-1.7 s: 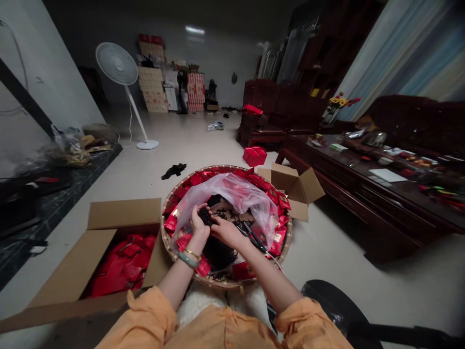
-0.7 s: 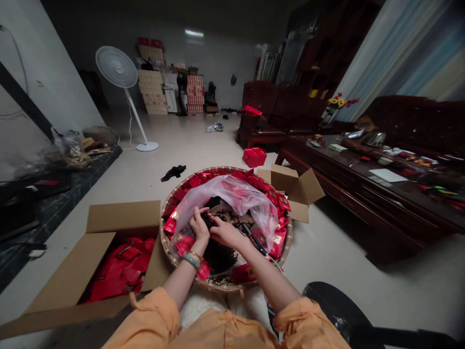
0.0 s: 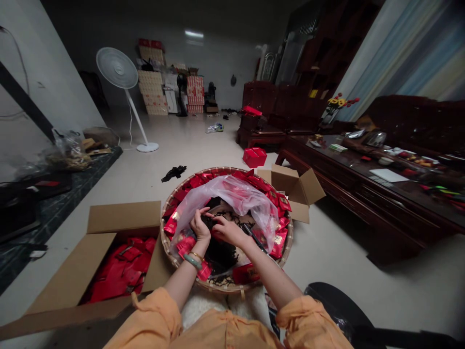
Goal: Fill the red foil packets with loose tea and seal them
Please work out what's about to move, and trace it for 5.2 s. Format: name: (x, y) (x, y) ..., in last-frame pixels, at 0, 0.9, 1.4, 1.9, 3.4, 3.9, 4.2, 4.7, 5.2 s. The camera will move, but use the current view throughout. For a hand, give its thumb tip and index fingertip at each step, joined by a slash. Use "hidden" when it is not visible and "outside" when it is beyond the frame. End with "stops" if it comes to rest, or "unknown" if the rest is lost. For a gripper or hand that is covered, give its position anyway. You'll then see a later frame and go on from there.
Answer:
left hand: (197, 211)/(208, 209) (198, 209)/(209, 211) (203, 207)/(214, 211) (203, 209)/(214, 212) (219, 236)/(219, 226) (216, 232)/(219, 232) (217, 231)/(220, 231) (220, 235)/(223, 231) (219, 238)/(220, 232)
right hand: (215, 236)/(211, 233) (210, 236)/(211, 234) (212, 239)/(216, 233) (217, 235)/(216, 237) (221, 235)/(220, 234) stops

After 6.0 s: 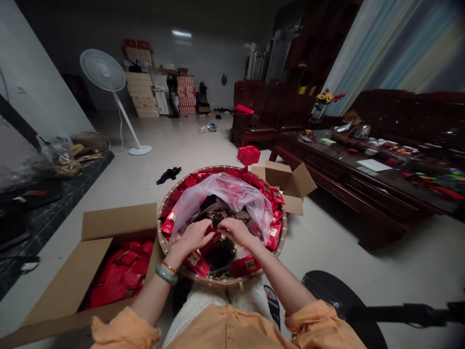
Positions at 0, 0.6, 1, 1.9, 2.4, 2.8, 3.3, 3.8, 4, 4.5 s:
red foil tea packet: (214, 238) (216, 241) (216, 243) (218, 252) (216, 247) (216, 247) (216, 252) stops
black handheld heat sealer: hidden hidden hidden (254, 237) (248, 231) (244, 226) (231, 229) stops
left hand: (214, 233)/(213, 231) (220, 238)/(219, 235) (218, 237)/(216, 239) (219, 237)/(219, 241) (224, 244)/(222, 243) (223, 244)/(222, 242) (225, 242)/(225, 244) (214, 233)/(228, 244) stops
right hand: (218, 231)/(218, 230) (217, 222)/(224, 228) (216, 226)/(223, 233) (214, 224)/(222, 230) (231, 221)/(235, 218) (238, 227)/(240, 223) (222, 228)/(228, 234) stops

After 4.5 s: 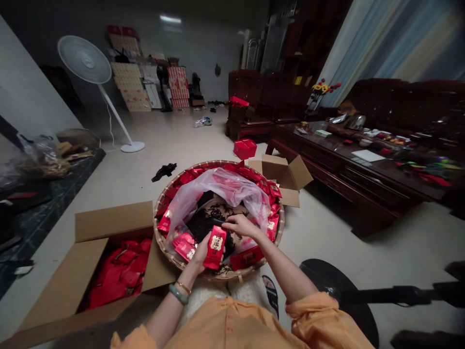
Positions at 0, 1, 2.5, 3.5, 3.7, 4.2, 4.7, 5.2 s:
black handheld heat sealer: (228, 225) (241, 226) (243, 229) stops
red foil tea packet: hidden hidden (197, 259) (206, 245) (206, 247) stops
left hand: (212, 232)/(224, 240) (209, 232)/(221, 239) (185, 245)/(184, 236) (202, 236)/(201, 226) (204, 237)/(205, 227) (206, 238)/(205, 227) (206, 233)/(214, 243) (209, 236)/(214, 242)
right hand: (222, 225)/(227, 230) (237, 225)/(242, 221) (259, 192)/(259, 191) (210, 239)/(209, 227) (213, 235)/(207, 223) (210, 235)/(212, 234) (213, 233)/(215, 235) (214, 238)/(214, 240)

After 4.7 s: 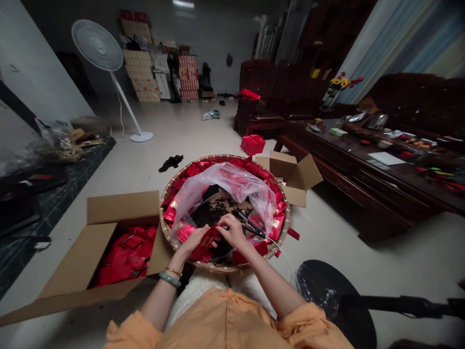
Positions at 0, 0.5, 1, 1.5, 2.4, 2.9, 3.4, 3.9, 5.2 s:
red foil tea packet: (207, 241) (208, 241) (212, 241) (213, 240) (218, 235) (220, 231) (216, 232) (214, 229) (201, 226)
left hand: (211, 226)/(217, 236) (213, 229)/(218, 236) (218, 234)/(221, 230) (214, 237)/(214, 239) (213, 222)/(209, 228) (218, 237)/(221, 220) (215, 238)/(218, 225) (213, 234)/(215, 221) (203, 225)/(198, 216)
right hand: (217, 226)/(219, 229) (218, 231)/(218, 234) (216, 242)/(212, 238) (221, 242)/(217, 239) (226, 229)/(215, 234) (224, 216)/(213, 224) (220, 217)/(210, 229) (221, 218)/(213, 228) (219, 235)/(218, 228)

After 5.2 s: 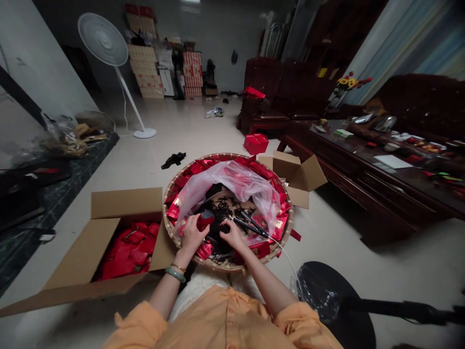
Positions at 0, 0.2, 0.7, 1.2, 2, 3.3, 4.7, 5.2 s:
red foil tea packet: (204, 224) (206, 224) (207, 226) (211, 226) (217, 224) (215, 226) stops
handful of dark loose tea: (225, 229) (228, 231) (228, 228) (235, 217) (225, 209) (219, 214) hidden hidden
left hand: (206, 223)/(202, 214) (208, 224)/(204, 215) (209, 226)/(205, 217) (214, 227)/(211, 217) (218, 227)/(215, 216) (218, 228)/(213, 211) (209, 223)/(210, 213) (210, 224)/(210, 214)
right hand: (221, 234)/(221, 227) (228, 226)/(227, 220) (232, 219)/(228, 221) (239, 209)/(235, 206) (236, 197)/(225, 199) (220, 216)/(217, 207) (224, 204)/(222, 202) (219, 210)/(209, 209)

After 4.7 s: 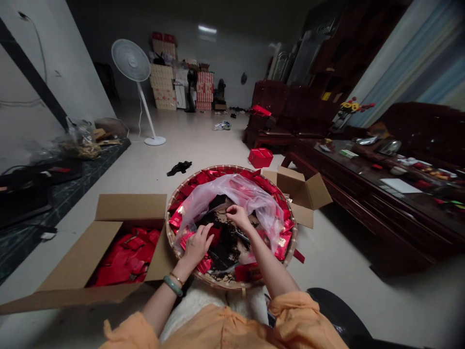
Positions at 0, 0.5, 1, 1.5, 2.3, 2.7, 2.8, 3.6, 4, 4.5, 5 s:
red foil tea packet: (214, 236) (214, 235) (213, 238) (214, 238) (215, 239) (213, 240) (213, 240) (213, 240) (215, 243) (215, 249) (217, 248)
left hand: (211, 235)/(212, 224) (212, 235)/(213, 224) (212, 236)/(211, 229) (211, 233)/(211, 228) (212, 238)/(214, 230) (210, 234)/(214, 225) (210, 234)/(215, 225) (211, 242)/(213, 225) (217, 233)/(215, 232) (221, 236)/(222, 234) (225, 245)/(225, 242)
right hand: (227, 215)/(225, 213) (222, 222)/(213, 219) (223, 231)/(216, 218) (220, 233)/(215, 231) (224, 234)/(219, 234) (214, 237)/(208, 231) (214, 236)/(208, 230) (218, 235)/(209, 235) (220, 232)/(217, 228) (222, 228)/(223, 231) (223, 229)/(225, 233)

